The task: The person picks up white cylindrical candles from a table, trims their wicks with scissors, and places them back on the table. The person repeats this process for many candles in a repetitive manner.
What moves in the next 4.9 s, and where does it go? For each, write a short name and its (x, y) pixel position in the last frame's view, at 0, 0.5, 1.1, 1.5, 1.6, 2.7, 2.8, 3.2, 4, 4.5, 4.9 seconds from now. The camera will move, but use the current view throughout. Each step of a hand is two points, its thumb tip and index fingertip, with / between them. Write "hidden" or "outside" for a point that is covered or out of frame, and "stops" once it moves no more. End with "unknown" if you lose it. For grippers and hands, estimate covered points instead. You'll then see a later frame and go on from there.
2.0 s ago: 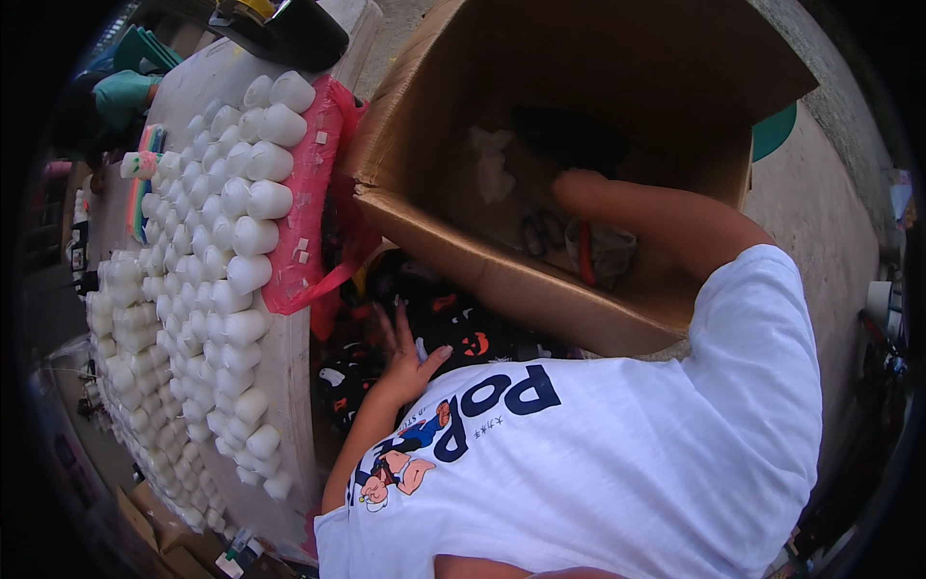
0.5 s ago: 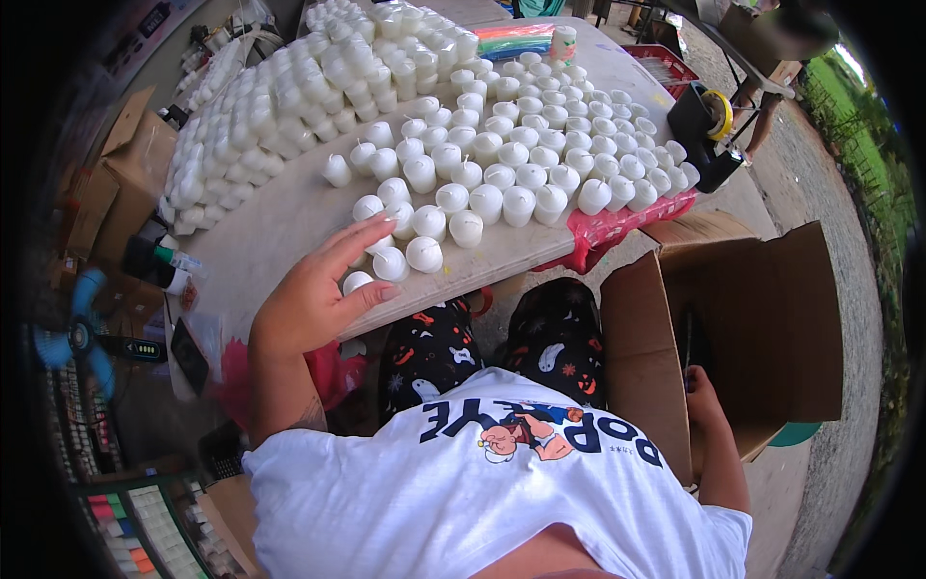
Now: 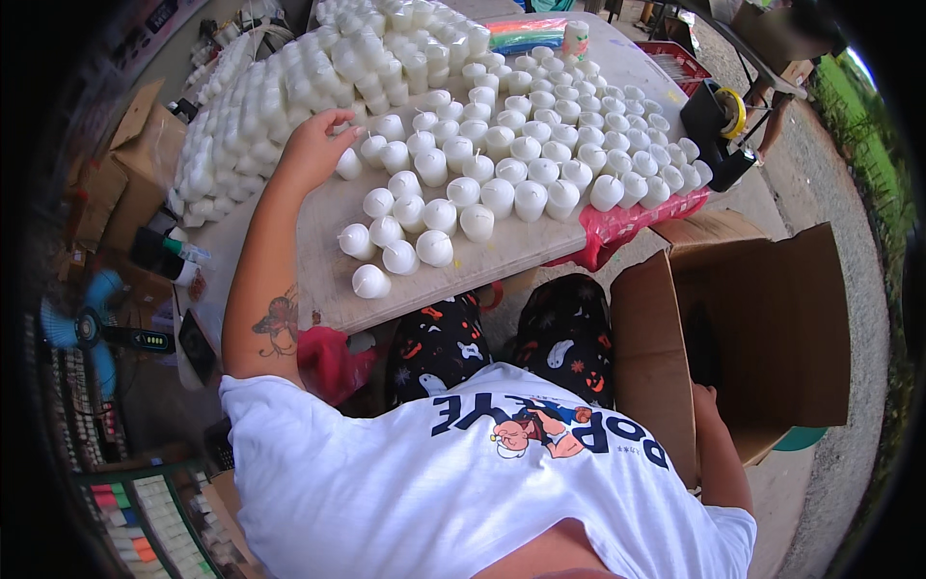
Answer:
blue-handled scissors: hidden (742, 296) (438, 135) (431, 138) (439, 144) (722, 444) (716, 441) (723, 442) (550, 309) (564, 321) (578, 333)
white candle: (373, 149) (373, 149) (377, 144) (351, 146) (353, 150) (723, 394) (720, 394) (705, 381) (318, 210) stops
white candle: (356, 240) (356, 240) (356, 240) (356, 240) (356, 240) (356, 240) (356, 240) (356, 240) (356, 240) (317, 243) (481, 288)
left hand: (357, 131)/(348, 117) (355, 162)/(344, 142) (392, 167)/(384, 139) (381, 160)/(368, 134) (383, 166)/(371, 139) (712, 410)/(726, 394) (709, 406)/(722, 387) (691, 393)/(712, 367) (339, 247)/(317, 215) (329, 245)/(319, 222) (503, 320)/(497, 267)
right hand: (673, 394)/(682, 378) (742, 308)/(724, 280) (433, 161)/(455, 129) (432, 174)/(449, 135) (438, 181)/(454, 141) (702, 454)/(713, 449) (698, 448)/(709, 446) (695, 458)/(707, 441) (558, 355)/(557, 304) (559, 366)/(569, 314) (567, 381)/(583, 325)

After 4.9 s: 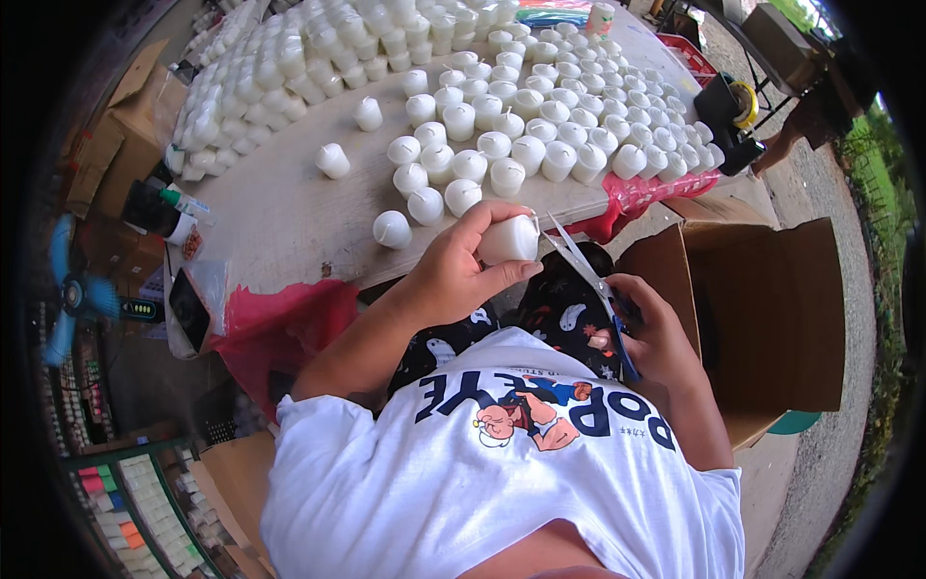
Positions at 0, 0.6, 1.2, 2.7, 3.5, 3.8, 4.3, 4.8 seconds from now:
blue-handled scissors: (600, 291) (680, 371) (723, 371) (654, 169) (668, 147) (679, 139) (642, 198) (635, 178)
white candle: (508, 240) (661, 306) (611, 260) (327, 191) stops
left hand: (533, 271)/(526, 218) (670, 317)/(685, 300) (611, 283)/(621, 235) (587, 195)/(582, 151) (598, 174)/(573, 126) (596, 193)/(577, 132) (547, 265)/(552, 231) (549, 264)/(552, 231)
right hand: (589, 339)/(604, 284) (667, 391)/(670, 359) (718, 376)/(698, 365) (660, 199)/(669, 168) (672, 166)/(678, 144) (677, 173)/(684, 144) (627, 206)/(639, 205) (622, 194)/(637, 189)

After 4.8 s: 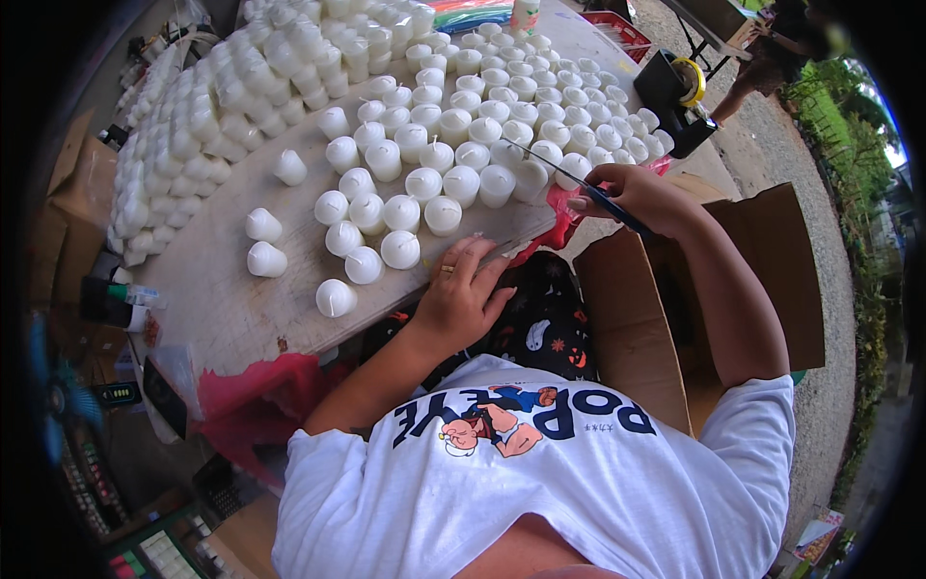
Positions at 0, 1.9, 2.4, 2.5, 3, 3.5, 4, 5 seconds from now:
blue-handled scissors: (584, 187) (530, 115) (507, 85) (510, 85) (509, 76) (487, 68) (517, 139) (517, 133)
right hand: (573, 208)/(588, 195) (517, 137)/(544, 125) (536, 116)/(526, 70) (534, 116)/(526, 69) (539, 113)/(532, 69) (502, 104)/(514, 60) (563, 174)/(538, 123) (529, 167)/(535, 136)

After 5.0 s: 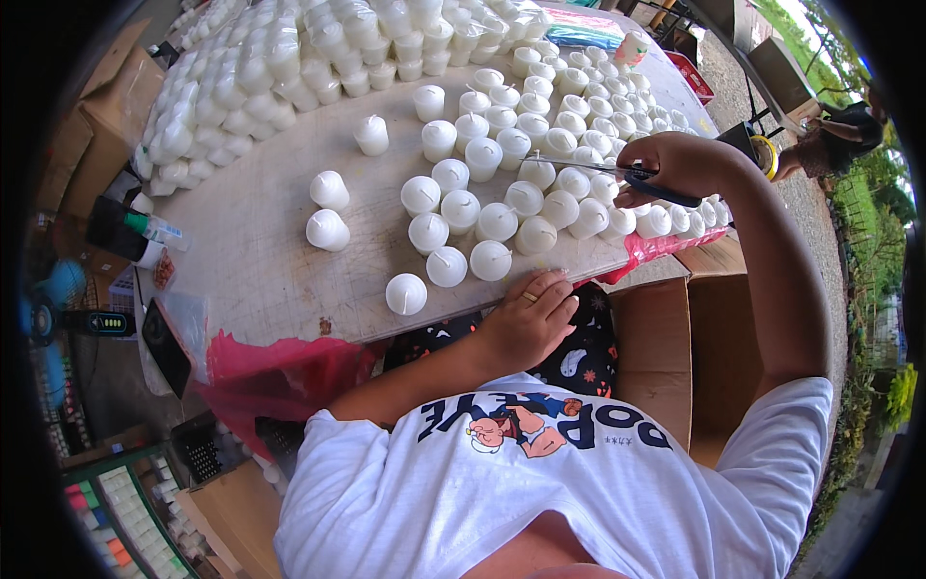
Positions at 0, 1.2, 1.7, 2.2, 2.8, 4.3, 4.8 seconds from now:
blue-handled scissors: (615, 171) (545, 294) (508, 333) (477, 335) (569, 304) (521, 315) (527, 309)
left hand: (569, 330)/(575, 304) (573, 327)/(575, 296) (572, 353)/(578, 292) (569, 313)/(573, 282) (437, 335)/(412, 302) (440, 305)/(438, 264) (414, 312)/(401, 260)
right hand: (622, 209)/(627, 177) (582, 322)/(563, 277) (541, 340)/(515, 365) (493, 359)/(476, 367) (565, 364)/(561, 314) (519, 360)/(520, 319) (525, 369)/(531, 310)

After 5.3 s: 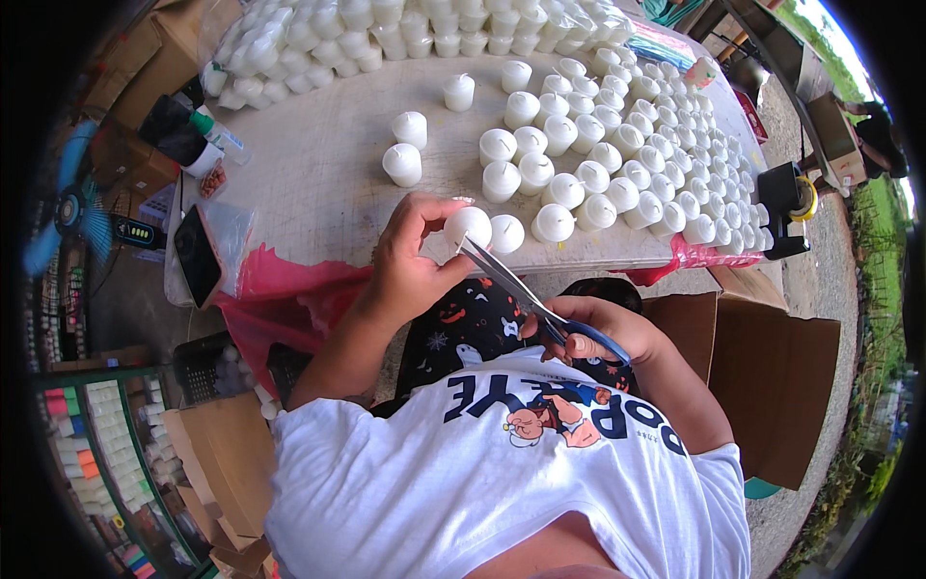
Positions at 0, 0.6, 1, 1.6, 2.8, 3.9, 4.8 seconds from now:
blue-handled scissors: (538, 308) (541, 312) (626, 288) (632, 270) (629, 289) (672, 292) (691, 171)
white candle: (467, 229) (444, 211) (445, 198) (455, 194) stops
left hand: (473, 248)/(457, 208) (455, 229)/(435, 192) (448, 222)/(433, 173) (521, 248)/(505, 175) (552, 257)/(535, 205) (541, 244)/(533, 197) (540, 255)/(534, 219)
right hand: (564, 353)/(526, 335) (547, 364)/(536, 323) (617, 343)/(626, 290) (624, 313)/(640, 274) (618, 341)/(637, 288) (677, 315)/(646, 304) (688, 205)/(704, 174)

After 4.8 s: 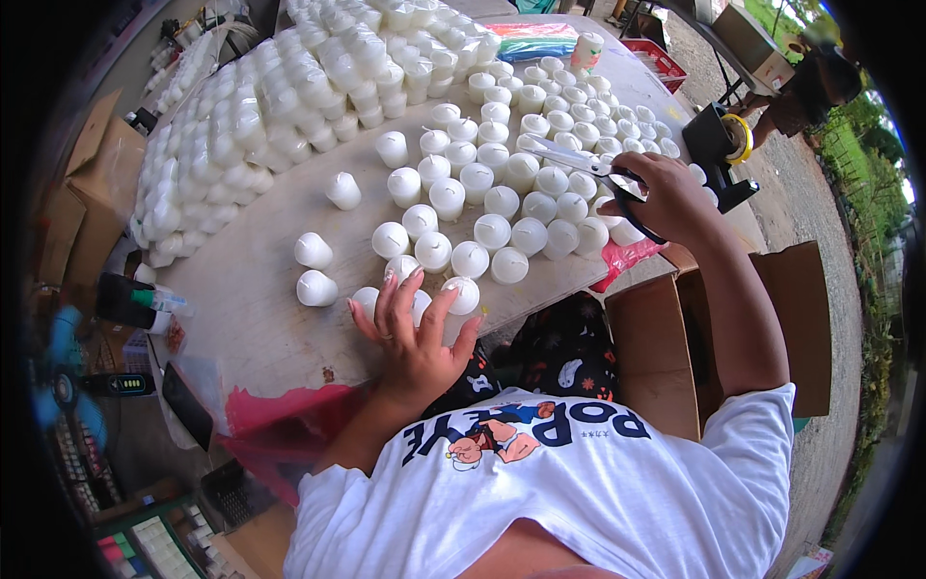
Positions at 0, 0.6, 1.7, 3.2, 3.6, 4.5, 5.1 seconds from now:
blue-handled scissors: (602, 171) (500, 115) (561, 102) (553, 129) (593, 108) (558, 76) (561, 64)
white candle: (444, 117) (444, 117) (444, 117) (466, 93) (425, 109) stops
left hand: (473, 321)/(451, 293) (473, 324)/(451, 296) (411, 218)/(401, 164) (478, 105)/(441, 53) (429, 118)/(424, 87) (336, 239)/(318, 183) (323, 244)/(296, 197)
right hand: (609, 209)/(617, 168) (500, 154)/(526, 116) (553, 137)/(579, 104) (538, 159)/(558, 139) (585, 146)/(610, 114) (567, 103)/(574, 77) (555, 89)/(576, 62)

